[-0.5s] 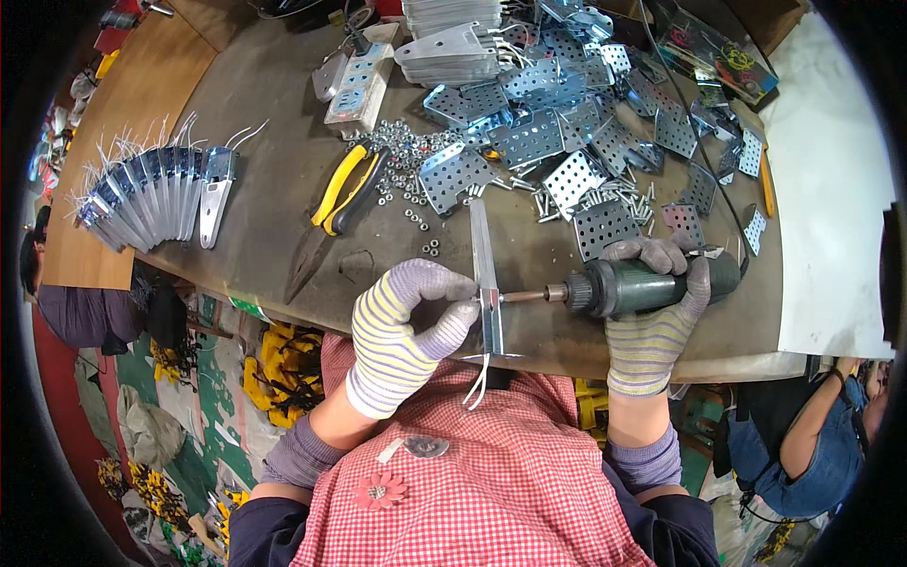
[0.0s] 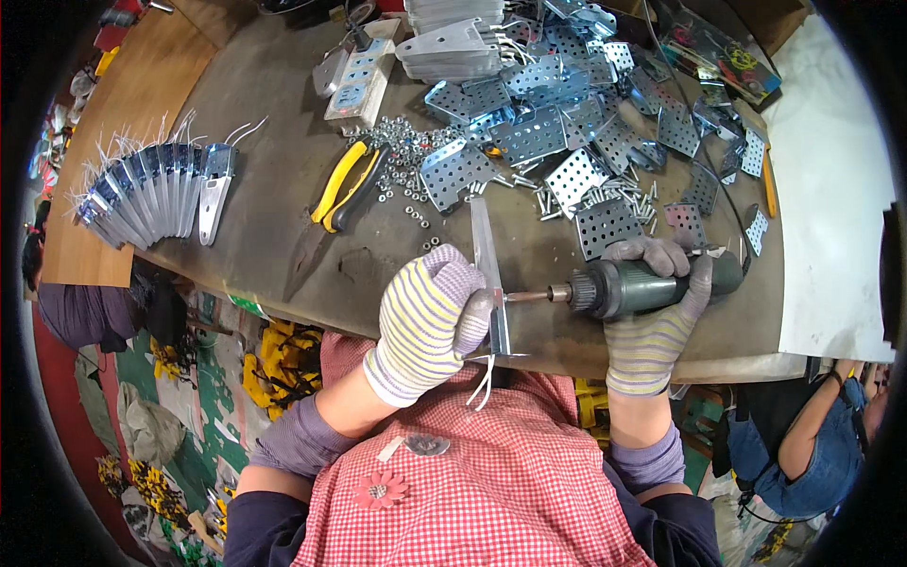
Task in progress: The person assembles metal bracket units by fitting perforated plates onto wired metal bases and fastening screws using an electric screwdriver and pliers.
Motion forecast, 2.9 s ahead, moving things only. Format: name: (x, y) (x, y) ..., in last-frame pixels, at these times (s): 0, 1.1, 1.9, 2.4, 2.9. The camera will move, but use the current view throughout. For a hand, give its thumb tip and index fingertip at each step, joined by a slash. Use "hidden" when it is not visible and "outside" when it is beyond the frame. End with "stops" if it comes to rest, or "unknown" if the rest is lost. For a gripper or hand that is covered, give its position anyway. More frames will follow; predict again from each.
yellow and black pliers: (333, 211) (253, 178) (474, 141) (364, 193) (354, 193)
dark green electric screwdriver: (642, 286) (640, 280) (650, 288) (637, 275) (727, 268)
wired metal bracket with perforated plate: (495, 291) (489, 294) (489, 294) (489, 294) (434, 313)
left hand: (495, 296)/(478, 291) (287, 187)/(288, 141) (571, 248)/(608, 167) (385, 203)/(367, 168) (417, 253)/(424, 215)
right hand: (711, 261)/(688, 249) (706, 257)/(677, 223) (704, 262)/(684, 251) (707, 250)/(675, 224) (763, 255)/(740, 226)

